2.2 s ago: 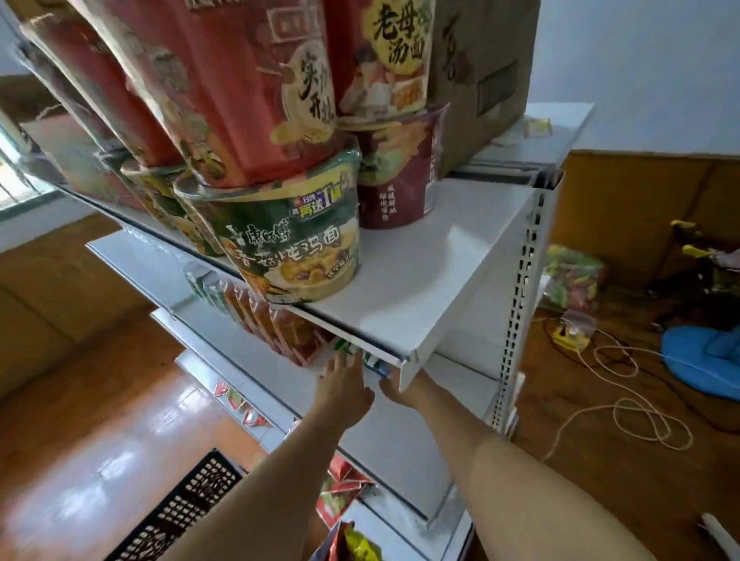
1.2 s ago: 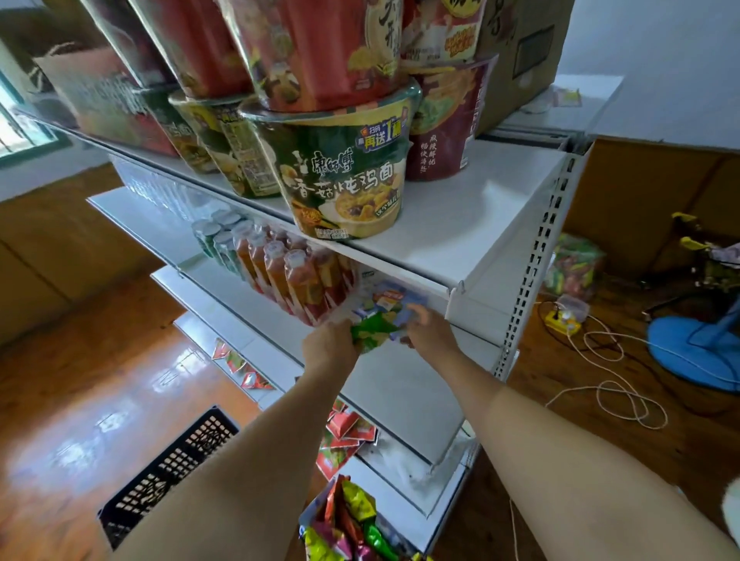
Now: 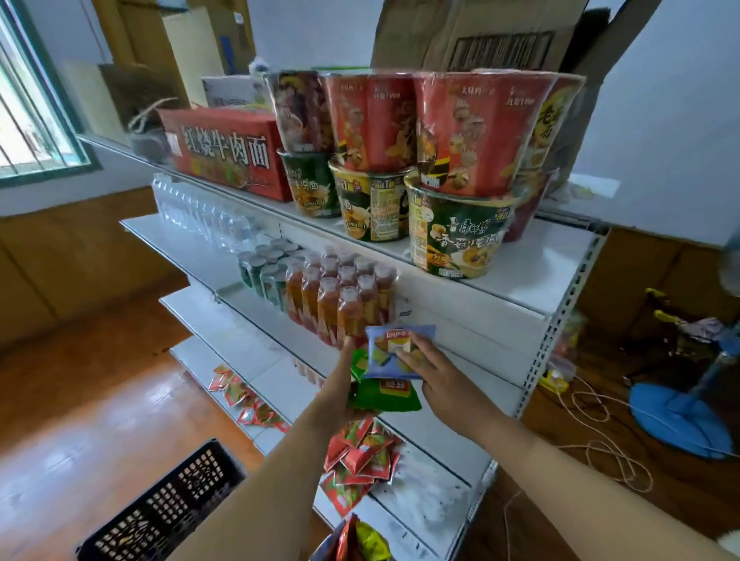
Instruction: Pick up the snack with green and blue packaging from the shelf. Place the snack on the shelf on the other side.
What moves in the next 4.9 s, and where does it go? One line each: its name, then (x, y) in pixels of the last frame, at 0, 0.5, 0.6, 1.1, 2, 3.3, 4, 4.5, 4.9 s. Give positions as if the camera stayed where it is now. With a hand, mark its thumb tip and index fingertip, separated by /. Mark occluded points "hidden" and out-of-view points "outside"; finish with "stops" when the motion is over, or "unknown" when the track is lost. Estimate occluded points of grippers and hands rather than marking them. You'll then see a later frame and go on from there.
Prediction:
green chip bag: (382, 391) (381, 432) (426, 446) outside hidden hidden hidden hidden hidden
light blue Lay's chip bag: (397, 349) (429, 449) (484, 484) outside hidden hidden hidden hidden hidden
left hand: (358, 344)/(382, 371) (423, 439)/(424, 429) (466, 477)/(473, 463) outside unknown
right hand: (423, 378)/(398, 346) (424, 459)/(486, 399) (488, 482)/(595, 442) outside unknown

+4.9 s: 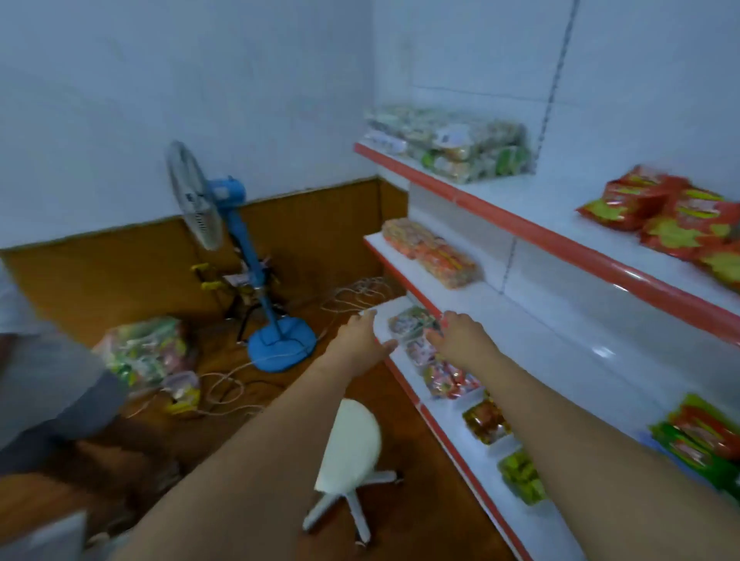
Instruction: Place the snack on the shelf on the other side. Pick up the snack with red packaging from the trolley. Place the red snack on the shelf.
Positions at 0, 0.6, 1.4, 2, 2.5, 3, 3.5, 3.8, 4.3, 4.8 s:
light blue Lay's chip bag: (705, 402) (705, 402) (705, 402) (705, 402) outside outside outside outside outside (283, 322)
red chip bag: hidden hidden outside outside outside outside outside outside outside (326, 359)
left hand: (397, 339)/(374, 309) outside outside outside outside outside outside outside outside (328, 348)/(318, 355)
right hand: (426, 331)/(446, 320) outside outside outside outside outside outside outside outside (325, 322)/(338, 312)

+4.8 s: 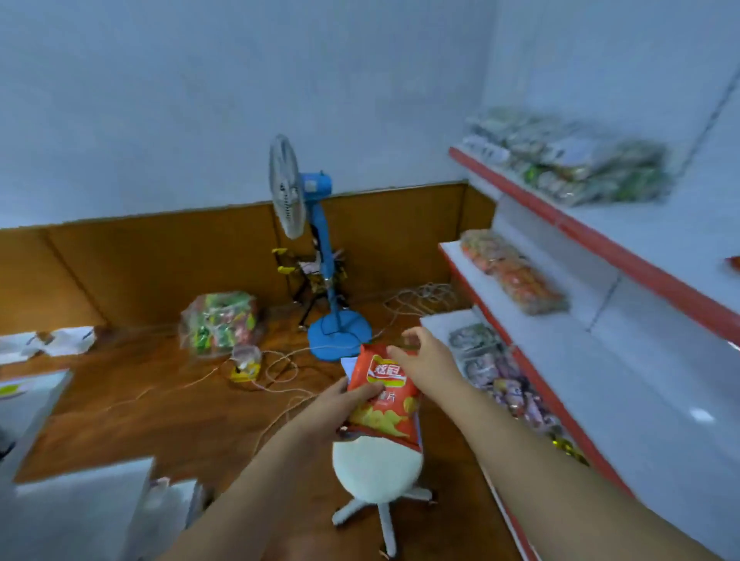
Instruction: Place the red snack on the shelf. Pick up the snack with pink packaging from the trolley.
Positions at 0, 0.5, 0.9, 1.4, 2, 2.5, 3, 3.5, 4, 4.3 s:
light blue Lay's chip bag: (349, 368) (589, 361) (695, 408) outside outside stops
red chip bag: (385, 397) (604, 408) (698, 463) outside outside stops
left hand: (387, 378)/(375, 379) (619, 405)/(602, 399) (713, 443)/(685, 441) outside/(719, 454) (487, 365)/(468, 338) (72, 506)/(51, 488) outside outside outside outside
right hand: (387, 347)/(402, 336) (614, 393)/(627, 399) (706, 445)/(724, 454) outside (527, 377)/(554, 370) (96, 482)/(140, 433) outside outside outside outside

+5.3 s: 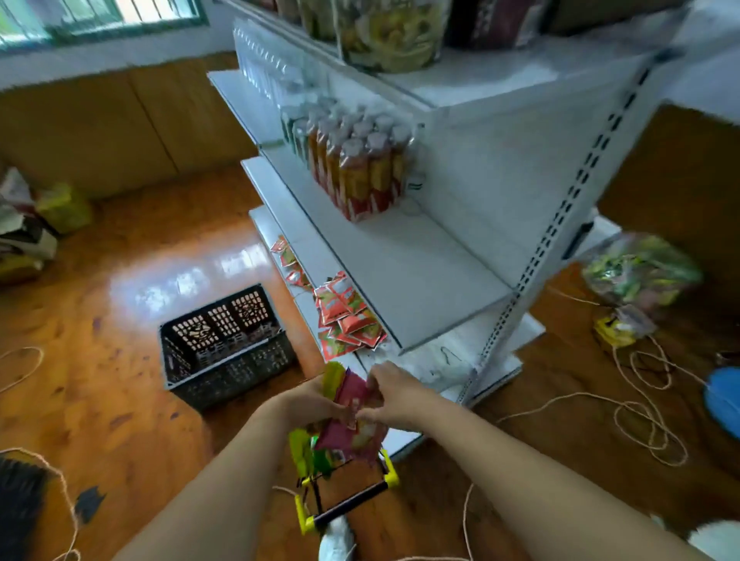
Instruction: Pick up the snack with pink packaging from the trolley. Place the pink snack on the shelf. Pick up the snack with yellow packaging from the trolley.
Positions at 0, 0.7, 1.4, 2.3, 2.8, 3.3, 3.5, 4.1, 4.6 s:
pink Lay's chip bag: (353, 419) outside hidden hidden hidden hidden hidden hidden hidden
yellow chip bag: (333, 379) outside hidden hidden hidden hidden hidden hidden hidden
red chip bag: (325, 397) (325, 397) (325, 397) (325, 397) (325, 397) (325, 397) (325, 397) (322, 393) (316, 384)
left hand: (357, 427)/(347, 402) outside unknown
right hand: (358, 413)/(370, 388) outside unknown

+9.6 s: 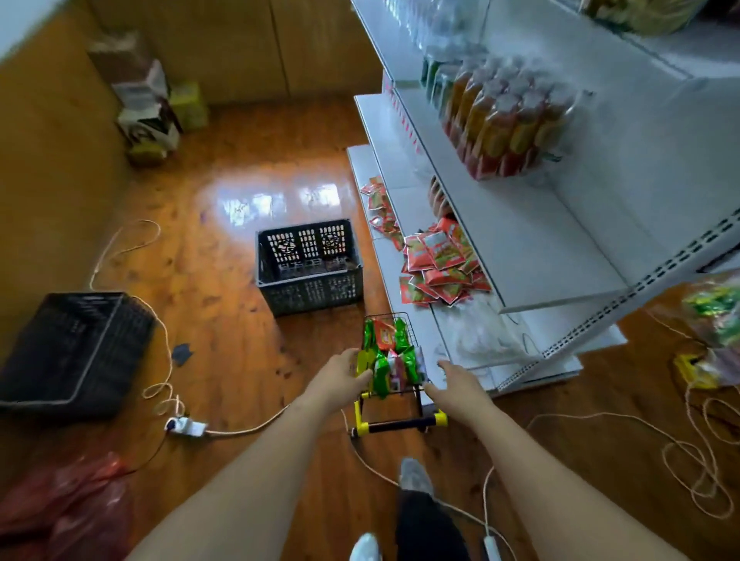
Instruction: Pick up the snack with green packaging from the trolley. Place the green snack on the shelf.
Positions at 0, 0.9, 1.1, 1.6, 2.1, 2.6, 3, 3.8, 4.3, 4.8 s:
pair of yellow-green chip bags: (365, 363) (371, 351) (373, 348) (371, 313) (452, 272) outside hidden hidden hidden hidden
left hand: (372, 370)/(356, 349) (374, 356)/(368, 354) (366, 354)/(367, 356) (363, 306)/(368, 304) (452, 243)/(451, 233) outside unknown
right hand: (423, 384)/(437, 365) (374, 351)/(380, 341) (383, 348)/(388, 339) (378, 323)/(388, 290) (445, 272)/(455, 269) outside unknown

